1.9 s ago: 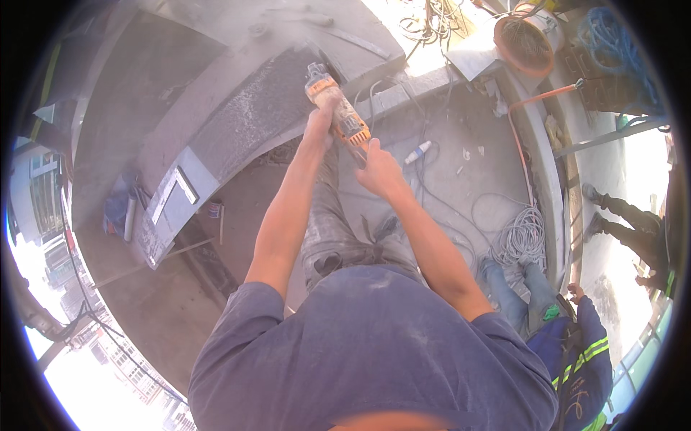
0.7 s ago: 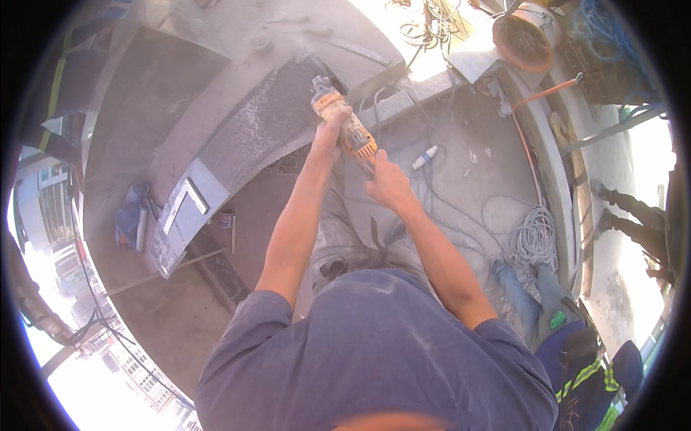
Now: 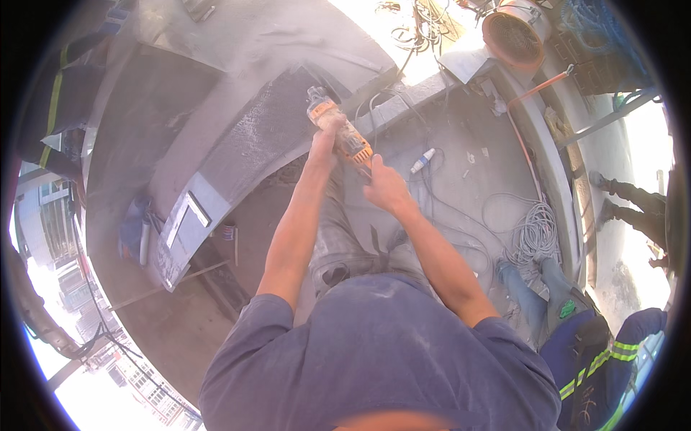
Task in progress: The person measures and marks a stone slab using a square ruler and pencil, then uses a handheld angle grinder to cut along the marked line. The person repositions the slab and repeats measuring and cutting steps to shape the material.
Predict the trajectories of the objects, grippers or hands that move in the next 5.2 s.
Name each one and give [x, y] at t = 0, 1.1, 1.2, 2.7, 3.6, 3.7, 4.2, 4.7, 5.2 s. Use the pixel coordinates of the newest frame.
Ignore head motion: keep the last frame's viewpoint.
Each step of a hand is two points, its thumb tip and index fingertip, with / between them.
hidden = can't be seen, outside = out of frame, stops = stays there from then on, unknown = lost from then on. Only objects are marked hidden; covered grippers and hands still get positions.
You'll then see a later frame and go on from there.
orange angle grinder: [340, 130] [336, 133] [336, 131] outside outside stops
tape measure: [254, 58] [254, 58] [254, 58] [254, 58] [254, 58] [254, 58] [290, 190] [352, 292] [290, 308]
left hand: [339, 117]/[340, 119] [336, 119]/[338, 122] [337, 118]/[339, 121] [274, 218]/[277, 216] [232, 198]/[224, 193] [241, 210]/[236, 205] [303, 255]/[302, 242] [339, 299]/[346, 290] [276, 311]/[287, 303]
right hand: [369, 185]/[375, 169] [366, 187]/[375, 171] [366, 187]/[375, 170] [338, 20]/[339, 16] [267, 31]/[270, 17] [254, 54]/[251, 40] [267, 184]/[273, 187] [344, 312]/[337, 288] [284, 319]/[282, 302]

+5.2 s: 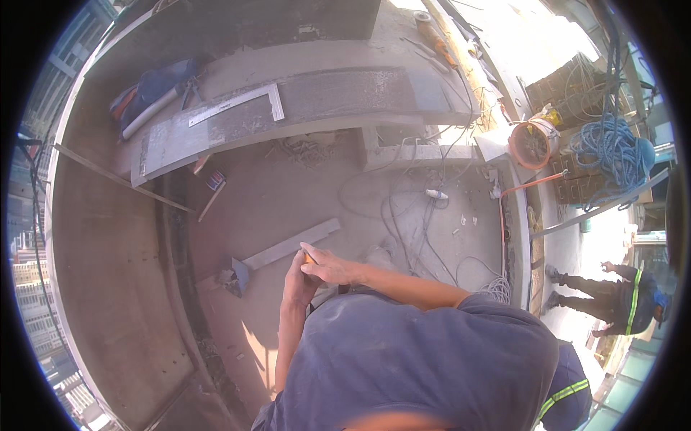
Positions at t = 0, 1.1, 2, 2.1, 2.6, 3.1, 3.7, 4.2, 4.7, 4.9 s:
tape measure: [309, 261] [267, 174] [248, 153] [251, 153] [262, 155] [250, 123] [246, 98] [247, 101] [236, 110] [236, 111]
long pointed marking stick: [432, 61] [432, 61] [432, 61] [432, 61] [217, 129] [363, 97] [361, 93] [368, 94] [324, 101] [300, 120]
left hand: [300, 252]/[316, 250] [268, 178]/[267, 181] [258, 139]/[256, 140] [261, 141]/[259, 142] [268, 147]/[265, 143] [258, 110]/[260, 113] [252, 96]/[253, 99] [255, 92]/[255, 95] [242, 100]/[235, 105] [243, 100]/[236, 106]
right hand: [306, 266]/[303, 250] [449, 104]/[455, 111] [457, 77]/[459, 72] [418, 71]/[420, 62] [226, 129]/[235, 113] [345, 85]/[357, 83] [348, 77]/[359, 75] [350, 75]/[364, 75] [305, 85]/[312, 94] [285, 105]/[293, 110]

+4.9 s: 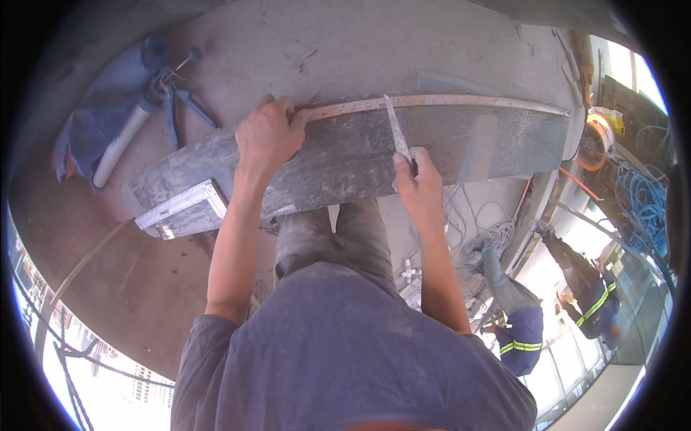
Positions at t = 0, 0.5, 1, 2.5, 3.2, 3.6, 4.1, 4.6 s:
tape measure: [286, 119] [290, 129] [304, 126] [318, 140] [318, 142] [320, 142] [322, 148] [323, 148]
long pointed marking stick: [402, 145] [394, 110] [380, 94] [382, 167] [383, 168] [401, 188] [408, 186] [411, 199]
left hand: [305, 114]/[289, 119] [309, 113]/[287, 121] [328, 111]/[301, 118] [338, 107]/[311, 113] [338, 107]/[311, 112] [338, 108]/[312, 114] [340, 115]/[316, 117] [337, 116]/[316, 120]
right hand: [398, 156]/[402, 148] [375, 109]/[393, 94] [366, 101]/[381, 97] [365, 144]/[366, 113] [366, 142]/[370, 113] [370, 136]/[370, 134] stops

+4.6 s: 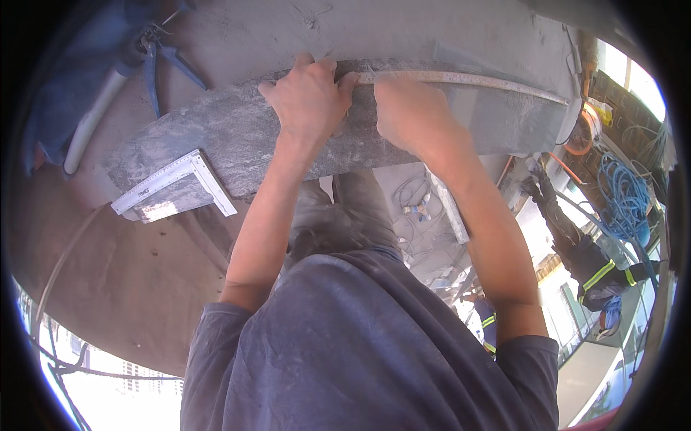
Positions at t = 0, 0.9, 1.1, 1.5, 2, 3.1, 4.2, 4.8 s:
tape measure: [331, 113] [320, 109] [338, 130] [356, 192] [336, 193] stops
long pointed marking stick: [429, 172] [461, 122] [467, 138] [459, 181] [443, 191] [390, 206] [387, 201] [410, 232]
left hand: [350, 79]/[325, 83] [351, 81]/[317, 89] [371, 103]/[337, 109] [367, 156]/[342, 163] [352, 167]/[327, 174] [359, 163]/[331, 168] stops
right hand: [392, 108]/[389, 103] [481, 79]/[499, 91] [492, 102]/[507, 110] [484, 153]/[501, 151] [469, 157]/[490, 159] [380, 184]/[382, 172] [377, 182]/[381, 172] [385, 181]/[383, 175]

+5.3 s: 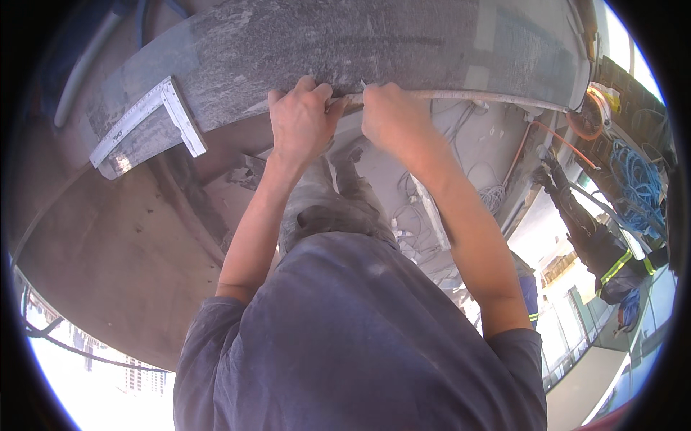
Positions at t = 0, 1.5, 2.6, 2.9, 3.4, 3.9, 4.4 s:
tape measure: [323, 129] [157, 131] [113, 91] stops
long pointed marking stick: [412, 178] [376, 135] [314, 165] [404, 179] [452, 192] [385, 184] [348, 145]
metal L-shaped square ruler: [154, 97] [154, 97] [233, 87] [387, 39] [497, 84] [382, 68] [324, 53]
left hand: [340, 103]/[323, 108] [198, 95]/[143, 97] [272, 109]/[239, 93] [345, 77]/[329, 47] [336, 1]/outside [348, 41]/[335, 23] [320, 7]/[302, 2]
right hand: [375, 111]/[374, 107] [344, 112]/[348, 112] [281, 147]/[290, 120] [401, 133]/[405, 122] [472, 155]/[476, 143] [372, 147]/[376, 131] [339, 105]/[340, 104]

